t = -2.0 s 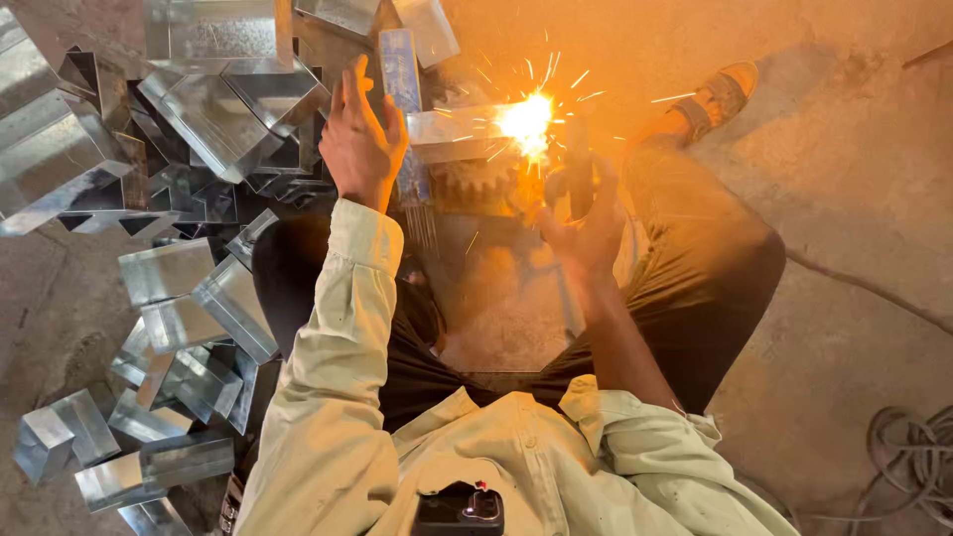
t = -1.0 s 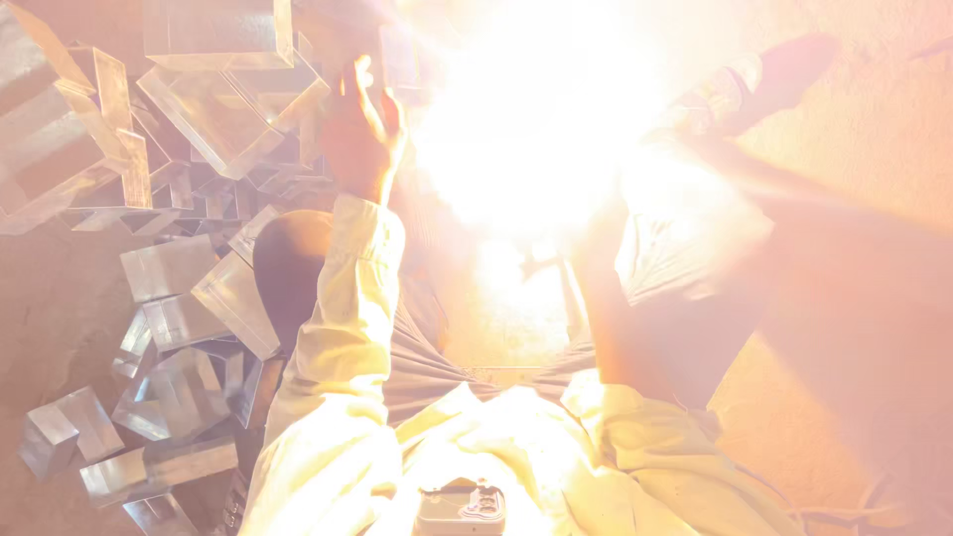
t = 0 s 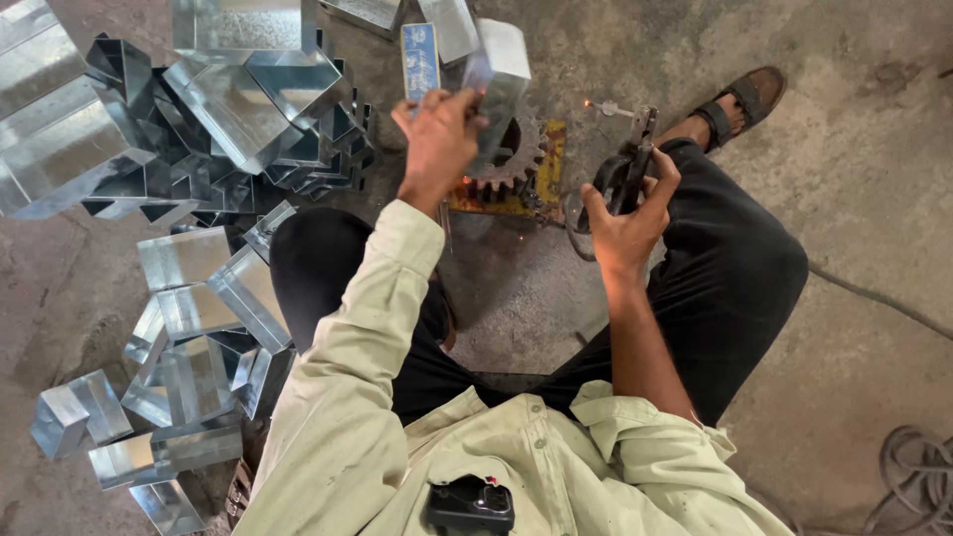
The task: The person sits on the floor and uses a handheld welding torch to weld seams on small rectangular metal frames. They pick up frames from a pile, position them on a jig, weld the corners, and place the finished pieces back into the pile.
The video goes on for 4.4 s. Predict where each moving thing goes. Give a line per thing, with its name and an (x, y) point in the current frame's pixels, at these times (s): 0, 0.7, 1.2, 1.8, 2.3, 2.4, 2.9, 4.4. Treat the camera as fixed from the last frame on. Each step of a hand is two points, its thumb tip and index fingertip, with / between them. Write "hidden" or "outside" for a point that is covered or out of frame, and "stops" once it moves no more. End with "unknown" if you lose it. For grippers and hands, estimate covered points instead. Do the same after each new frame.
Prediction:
black welding electrode holder: (625, 176) (591, 166) (597, 168) (600, 175) (603, 175) (602, 174) (602, 172) (618, 174)
rectangular galvanized metal frame: (496, 82) (495, 120) (498, 121) (513, 123) (511, 123) (511, 123) (511, 123) (496, 111)
left hand: (473, 122)/(476, 111) (503, 138)/(493, 103) (485, 134)/(501, 95) (483, 98)/(482, 54) (472, 84)/(467, 47) (473, 83)/(467, 47) (475, 79)/(470, 41) (491, 145)/(503, 129)
right hand: (590, 185)/(650, 152) (547, 188)/(611, 141) (561, 188)/(617, 151) (563, 196)/(618, 160) (571, 194)/(625, 159) (569, 195)/(623, 158) (571, 194)/(618, 155) (581, 192)/(638, 163)

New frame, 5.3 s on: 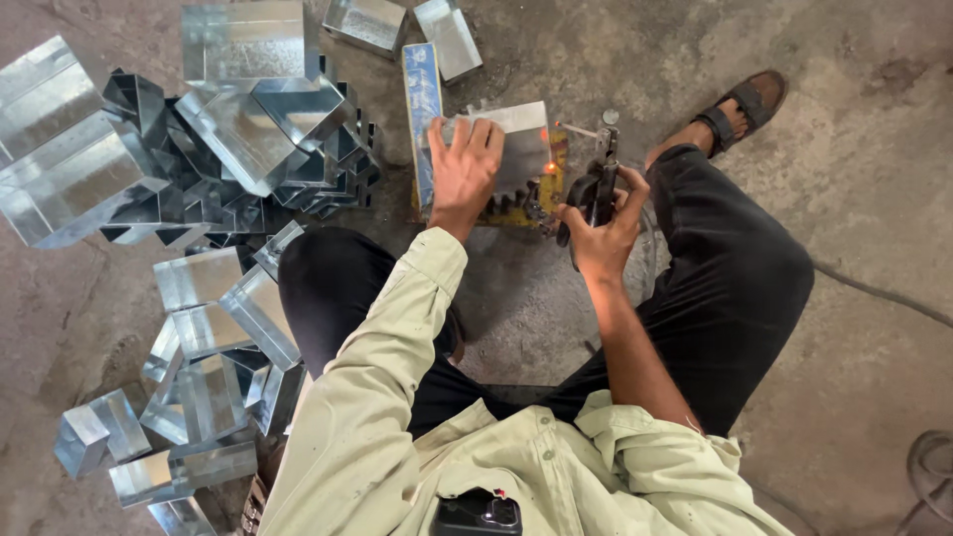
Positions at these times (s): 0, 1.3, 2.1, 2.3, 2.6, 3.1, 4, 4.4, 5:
black welding electrode holder: (599, 185) (593, 182) (598, 187) (597, 188) (595, 186) (611, 180) (608, 181) (605, 181) (580, 173)
rectangular galvanized metal frame: (493, 143) (479, 137) (488, 141) (488, 142) (486, 141) (487, 138) (469, 142) (480, 138) (490, 134)
left hand: (485, 145)/(491, 134) (493, 192)/(495, 173) (493, 188)/(493, 150) (494, 184)/(493, 148) (497, 202)/(497, 174) (494, 182)/(493, 148) (470, 132)/(464, 94) (464, 147)/(486, 116) (481, 147)/(476, 108)
right hand: (567, 203)/(617, 171) (571, 204)/(616, 165) (570, 210)/(611, 172) (571, 213)/(613, 176) (568, 212)/(601, 175) (580, 204)/(630, 168) (576, 204)/(626, 166) (570, 203)/(623, 167) (544, 194)/(596, 150)

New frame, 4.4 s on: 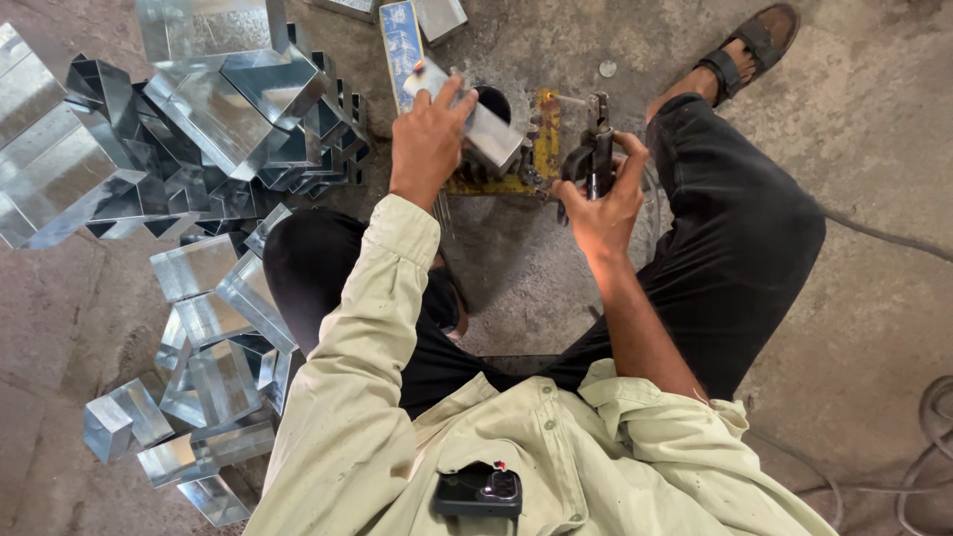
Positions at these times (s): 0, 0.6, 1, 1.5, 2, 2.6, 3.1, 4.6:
black welding electrode holder: (596, 153) (569, 147) (571, 146) (569, 139) (586, 138) (632, 138) (627, 138) (599, 157)
rectangular galvanized metal frame: (465, 116) (475, 111) (475, 111) (476, 108) (475, 110) (494, 69) (474, 116) hidden
rectangular galvanized metal frame: (211, 25) (211, 25) (211, 25) (211, 25) (211, 25) (211, 25) (211, 25) (234, 59)
left hand: (449, 127)/(470, 92) (467, 125)/(459, 84) (467, 128)/(460, 88) (461, 120)/(460, 102) (460, 121)/(461, 86) (447, 93)/(436, 43) (450, 134)/(478, 91) (287, 63)/(300, 27)
right hand: (561, 179)/(613, 138) (533, 170)/(585, 121) (536, 168)/(584, 120) (539, 168)/(577, 116) (552, 158)/(607, 117) (603, 142)/(665, 117) (607, 139)/(664, 118) (582, 162)/(629, 139)

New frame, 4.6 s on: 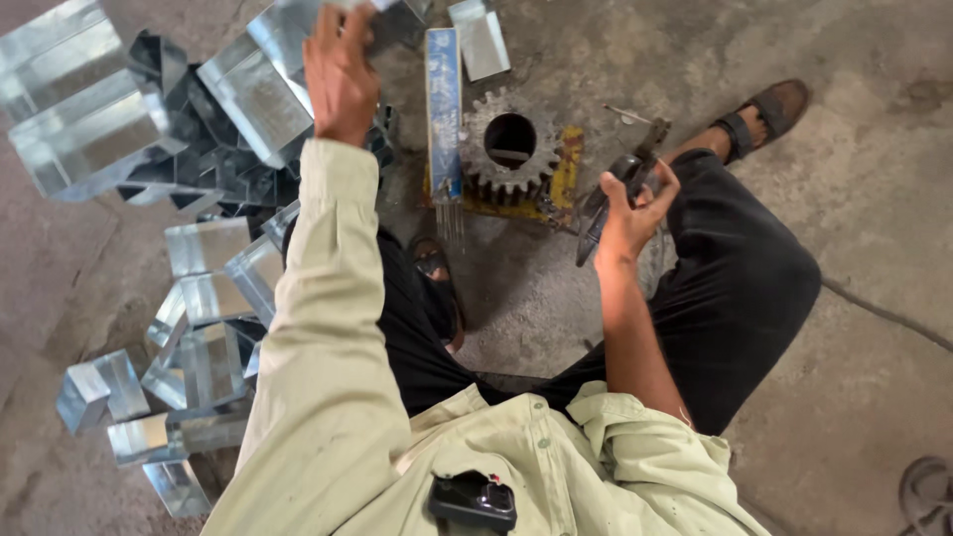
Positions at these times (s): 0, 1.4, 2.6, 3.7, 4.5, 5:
black welding electrode holder: (625, 179) (617, 175) (612, 169) (611, 176) (632, 165) (635, 161)
rectangular galvanized metal frame: (308, 37) (522, 111) (523, 127) (524, 124) (534, 120) (513, 73)
left hand: (350, 51)/(369, 20) (521, 136)/(535, 84) (475, 133)/(478, 102) (467, 122)/(472, 94) (526, 138)/(516, 71) (505, 86)/(512, 87)
right hand: (608, 181)/(655, 165) (579, 188)/(637, 159) (579, 182)/(632, 150) (585, 189)/(630, 159) (598, 175)/(656, 149) (601, 170)/(658, 144)

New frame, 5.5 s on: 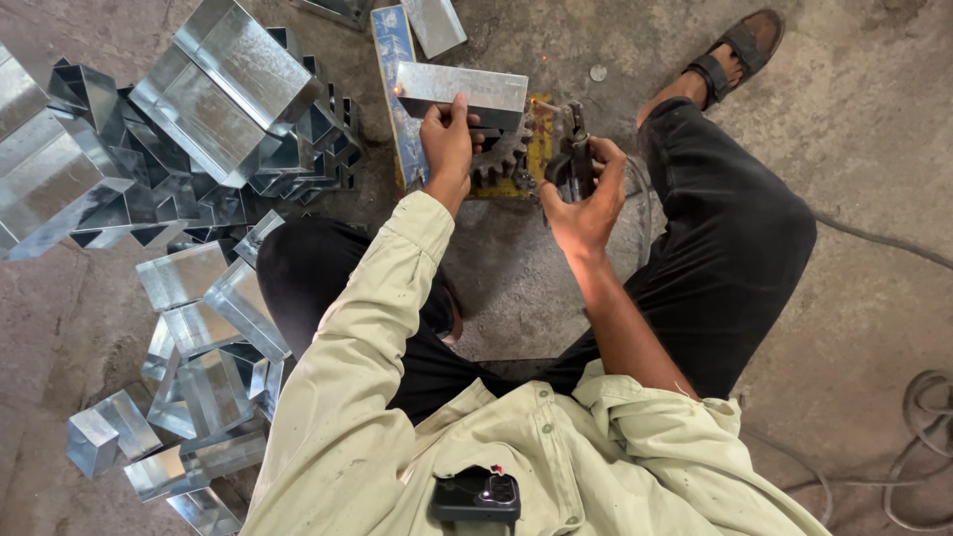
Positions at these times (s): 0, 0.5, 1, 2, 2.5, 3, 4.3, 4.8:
black welding electrode holder: (575, 156) (569, 156) (580, 153) (587, 165) (572, 166) (572, 165) (594, 162) (581, 160)
rectangular galvanized metal frame: (462, 94) (458, 95) (460, 96) (479, 126) (472, 143) (481, 138) (479, 131) (454, 105)
left hand: (460, 96)/(465, 115) (462, 103)/(465, 118) (458, 103)/(465, 115) (483, 124)/(483, 121) (493, 126)/(493, 113) (462, 89)/(459, 81) (492, 151)/(472, 119) (448, 110)/(442, 106)
right hand: (547, 179)/(589, 141) (544, 186)/(578, 145) (556, 178)/(595, 142) (558, 181)/(604, 149) (546, 186)/(586, 148) (548, 185)/(585, 148) (562, 176)/(610, 144) (551, 178)/(596, 141)

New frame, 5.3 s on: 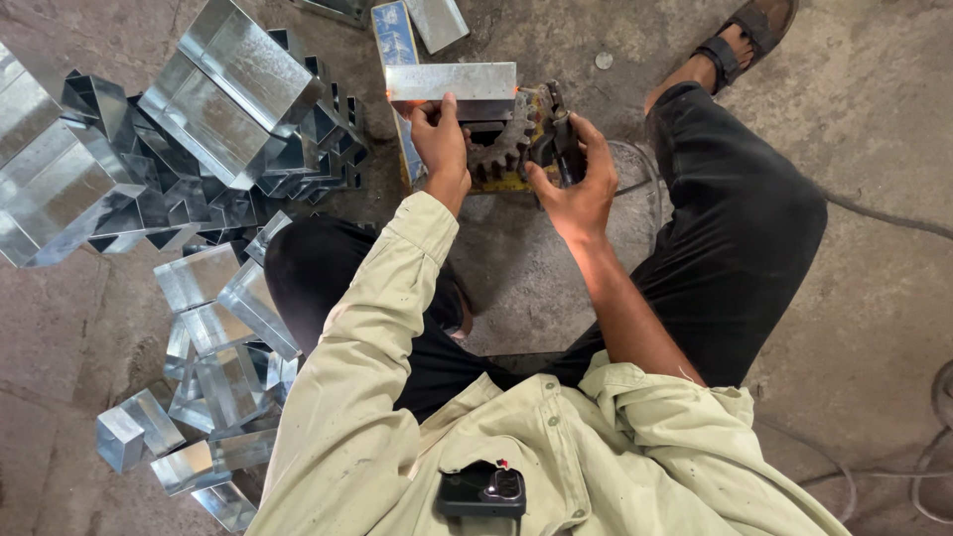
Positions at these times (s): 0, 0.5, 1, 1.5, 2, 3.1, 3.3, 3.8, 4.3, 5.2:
black welding electrode holder: (561, 141) (562, 139) (559, 140) (556, 140) (589, 133) (586, 167) (586, 169) (580, 168) (581, 164) (575, 153)
rectangular galvanized metal frame: (451, 88) (449, 85) (453, 83) (451, 86) (454, 95) outside outside outside outside hidden
rectangular galvanized metal frame: (246, 61) (246, 61) (246, 61) (246, 61) (246, 61) (246, 61) (269, 93) (266, 88) (351, 41) (483, 119)
left hand: (447, 95)/(446, 107) (408, 81)/(408, 100) (397, 72)/(395, 93) (399, 75)/(398, 91) (415, 97)/(430, 103) outside (256, 106)/(208, 90) (352, 93)/(290, 69) (328, 92)/(330, 62) (496, 145)/(481, 74)
right hand: (531, 162)/(571, 115) (533, 161)/(570, 122) (531, 161)/(569, 117) (532, 167)/(547, 124) (560, 152)/(610, 112) (558, 170)/(604, 139) (555, 172)/(599, 141) (549, 176)/(591, 143) (551, 172)/(594, 142) (546, 169)/(588, 131)

